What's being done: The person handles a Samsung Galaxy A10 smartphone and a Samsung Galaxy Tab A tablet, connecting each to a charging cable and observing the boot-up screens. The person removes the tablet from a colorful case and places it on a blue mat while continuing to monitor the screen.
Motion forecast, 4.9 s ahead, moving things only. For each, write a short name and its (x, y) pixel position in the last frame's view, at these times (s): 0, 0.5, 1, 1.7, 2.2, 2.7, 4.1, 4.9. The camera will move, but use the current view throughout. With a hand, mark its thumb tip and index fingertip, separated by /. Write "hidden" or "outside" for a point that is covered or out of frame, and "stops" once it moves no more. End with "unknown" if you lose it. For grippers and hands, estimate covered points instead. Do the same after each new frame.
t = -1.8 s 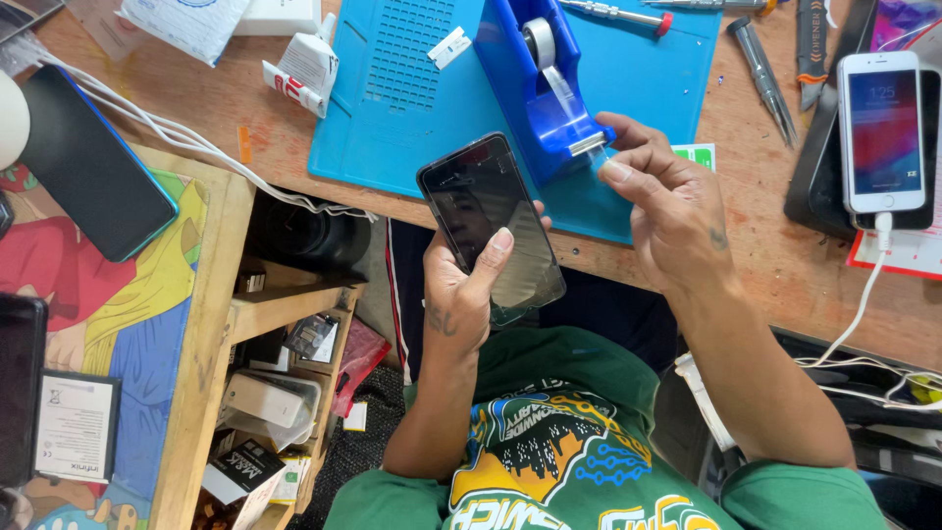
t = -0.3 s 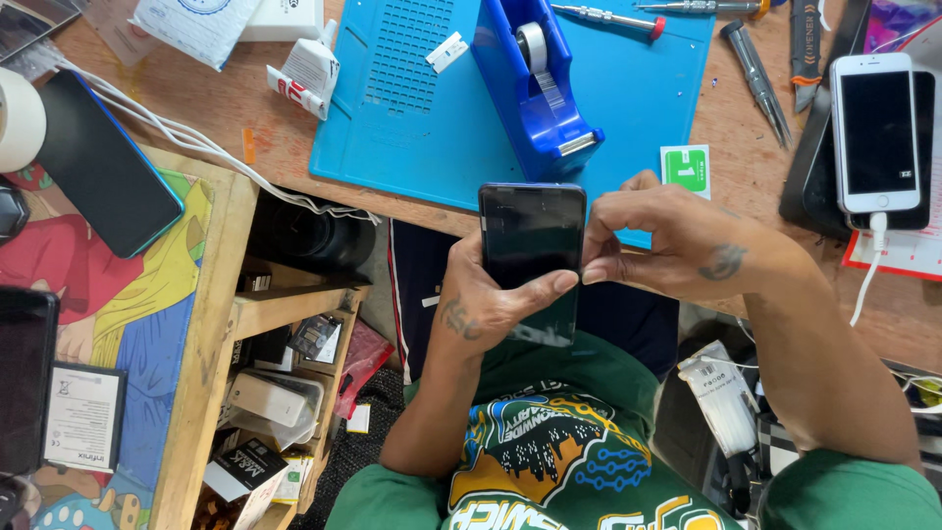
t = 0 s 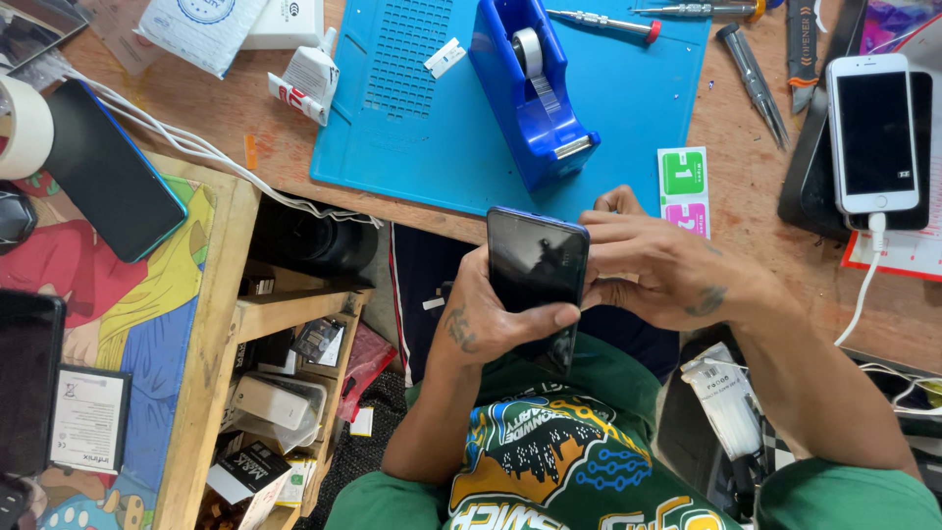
black Samsung Galaxy A10 smartphone: (536, 283) (566, 308) (527, 271) (655, 223) (661, 228) (678, 226) stops
blue tape dispenser: (531, 88) (531, 88) (531, 88) (531, 88) (531, 88) (531, 88) (531, 88) (317, 101)
left hand: (574, 315)/(559, 261) (585, 370)/(587, 295) (567, 278)/(553, 250) (589, 291)/(597, 251) (612, 299)/(610, 247) (556, 269)/(569, 253) (554, 181)/(496, 110) (372, 182)/(288, 127)
right hand: (579, 317)/(583, 305) (589, 356)/(616, 316) (601, 270)/(593, 250) (792, 197)/(688, 159) (740, 225)/(629, 191) (755, 223)/(655, 195) (747, 223)/(665, 197) (745, 235)/(666, 207)

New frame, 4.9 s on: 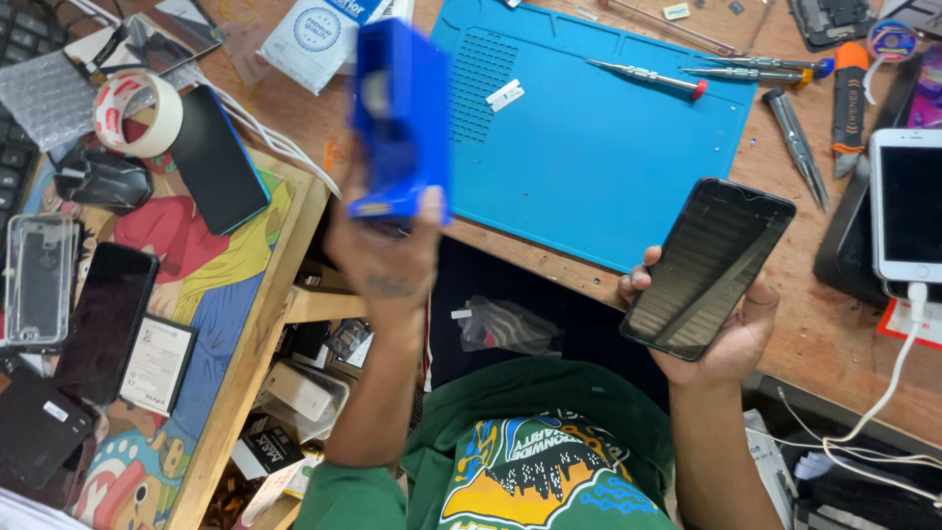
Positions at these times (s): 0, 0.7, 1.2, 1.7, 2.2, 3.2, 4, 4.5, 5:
black Samsung Galaxy A10 smartphone: (708, 268) (713, 267) (707, 269) (696, 268) (690, 265) (691, 265) (688, 256) (689, 259) (748, 256)
blue tape dispenser: (399, 125) (143, 236) (151, 232) (153, 226) (193, 229) (193, 229) (193, 229) (193, 229) hidden
left hand: (433, 192)/(373, 143) (193, 257)/(110, 249) (202, 252)/(101, 238) (220, 228)/(92, 239) (417, 264)/(414, 261) (649, 286)/(639, 260) (614, 250)/(624, 243) (627, 244)/(618, 223) (707, 262)/(720, 263)
right hand: (772, 279)/(696, 245) (775, 269)/(704, 234) (771, 273)/(694, 232) (786, 271)/(673, 231) (767, 273)/(671, 230) (764, 277)/(674, 239) (757, 266)/(674, 237) (771, 275)/(687, 235) (829, 273)/(770, 224)

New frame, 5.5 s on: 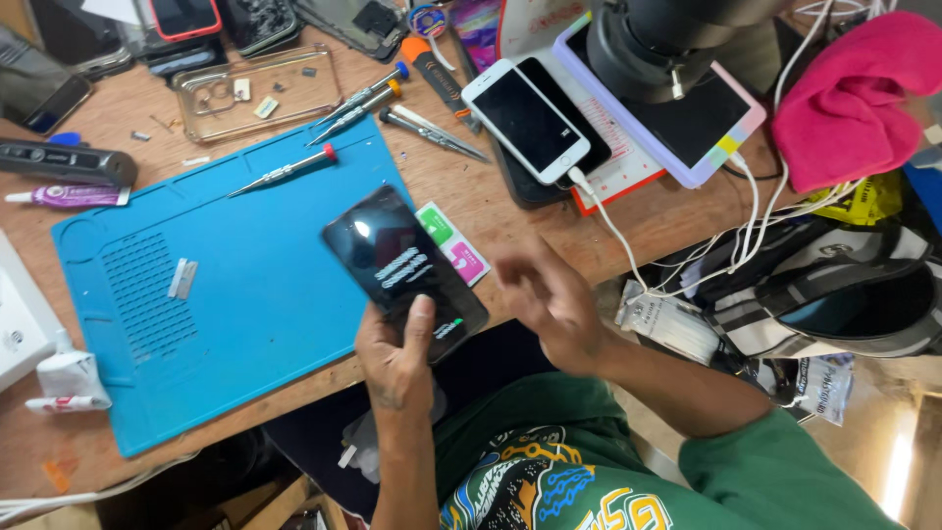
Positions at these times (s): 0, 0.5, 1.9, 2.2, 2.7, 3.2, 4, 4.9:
black Samsung Galaxy A10 smartphone: (403, 274) (376, 271) (406, 259) (426, 238) (471, 223) (463, 223) stops
white multi-tip charging cable: hidden hidden (598, 295) (587, 281) (574, 274) (563, 278) (565, 275) (561, 281)
left hand: (425, 297)/(414, 268) (398, 291)/(387, 268) (434, 284)/(415, 260) (464, 274)/(440, 250) (483, 241)/(482, 223) (486, 251)/(475, 222) (494, 262)/(468, 232) (511, 266)/(481, 238)
right hand: (514, 295)/(499, 261) (624, 272)/(625, 270) (632, 310)/(616, 295) (616, 297)/(601, 280) (567, 283)/(586, 266) (558, 290)/(577, 271) (573, 281)/(577, 265) (570, 290)/(572, 272)

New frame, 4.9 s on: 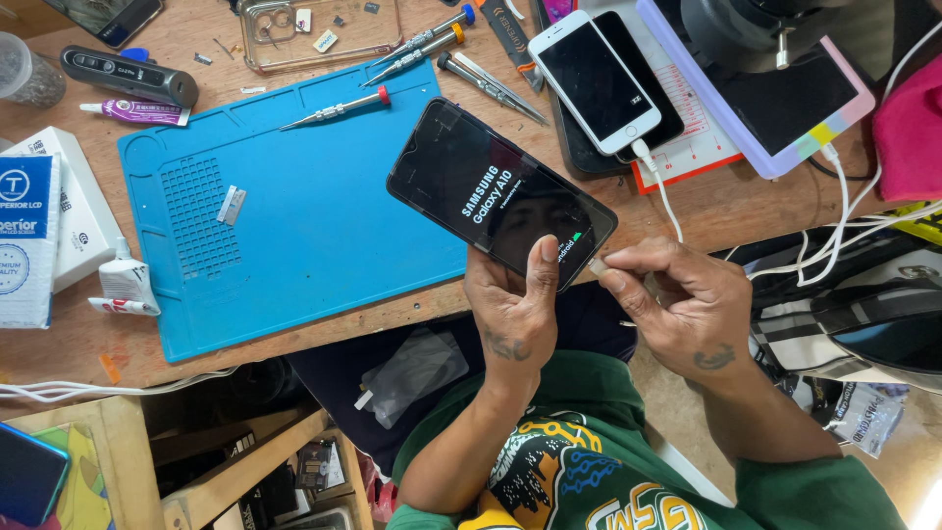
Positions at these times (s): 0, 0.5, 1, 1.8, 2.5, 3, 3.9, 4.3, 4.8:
black Samsung Galaxy A10 smartphone: (502, 194) (506, 201) (553, 222) (694, 254) outside outside (913, 19) (902, 38) (902, 38)
white multi-tip charging cable: (601, 268) (603, 270) (651, 291) (684, 337) outside outside outside outside outside
left hand: (550, 244)/(522, 210) (556, 249)/(537, 221) (580, 263)/(567, 246) (683, 355)/(683, 288) (499, 243)/(499, 225) stops
right hand: (608, 278)/(614, 259) (609, 280)/(612, 262) (622, 271)/(662, 210) (644, 327)/(699, 191) (875, 200)/outside (884, 97)/outside (847, 86)/(916, 16) (891, 61)/(912, 32) (840, 143)/(853, 130)

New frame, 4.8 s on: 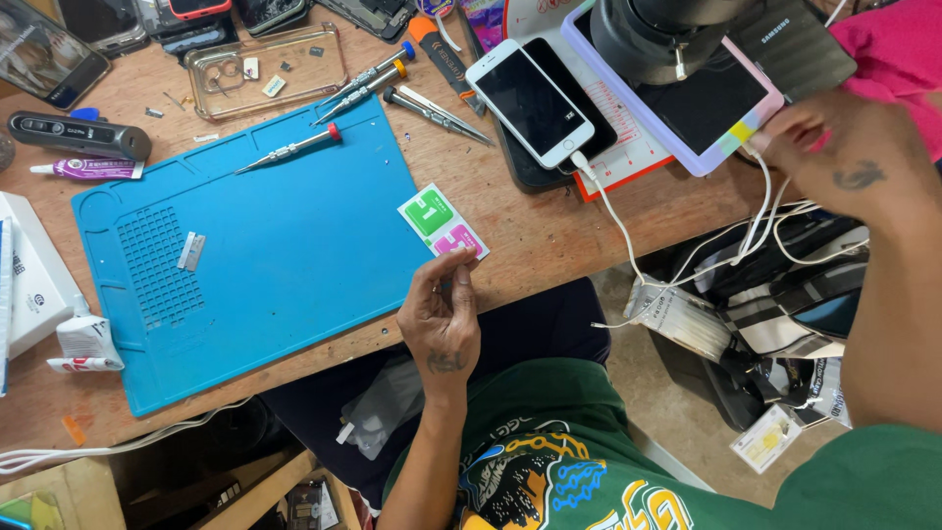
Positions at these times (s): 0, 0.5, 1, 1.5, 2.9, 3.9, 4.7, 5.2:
tablet in pastel case: (679, 85) (679, 85) (679, 85) (672, 90) (556, 309) (505, 318) (494, 304) (493, 306)
white charging cable: (764, 168) (770, 185) (769, 182) (582, 407) stops
left hand: (465, 271)/(464, 253) (465, 274)/(464, 257) (466, 275)/(465, 257) (468, 275)/(466, 260) (472, 312)/(502, 302) (430, 316)/(456, 280) (421, 322)/(436, 276) (421, 317)/(447, 287)
right hand: (768, 139)/(778, 126) (747, 157)/(766, 147) (758, 158)/(771, 146) (696, 118)/(758, 38) (642, 359)/(646, 317) (573, 329)/(563, 262) (577, 293)/(553, 213) (574, 288)/(543, 211)

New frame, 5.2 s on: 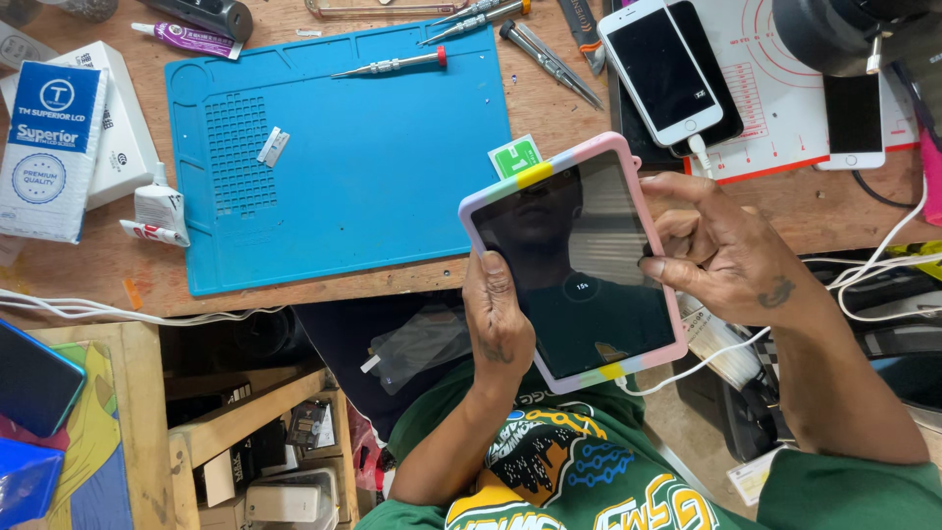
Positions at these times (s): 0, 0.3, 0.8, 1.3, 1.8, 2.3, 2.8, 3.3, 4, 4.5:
tablet in pastel case: (571, 264) (565, 259) (564, 264) (566, 263) (566, 262) (566, 262) (563, 253) (491, 185) (526, 210) (543, 218)
white charging cable: (648, 390) (648, 390) (648, 390) (648, 390) (648, 390) (648, 390) (648, 390) (619, 280) (638, 313) (645, 327)
left hand: (490, 256)/(516, 234) (480, 255)/(510, 245) (480, 255)/(509, 229) (480, 255)/(513, 233) (481, 253)/(515, 260) (479, 250)/(515, 259) (474, 244)/(498, 267) (401, 242)/(403, 223) (424, 250)/(430, 234) (444, 247)/(448, 228)
right hand: (650, 268)/(646, 178) (646, 268)/(646, 181) (648, 279)/(641, 188) (648, 276)/(638, 187) (647, 277)/(638, 186) (647, 273)/(637, 186) (639, 255)/(625, 172) (604, 309)/(623, 277) (620, 315)/(635, 303) (629, 324)/(641, 317)

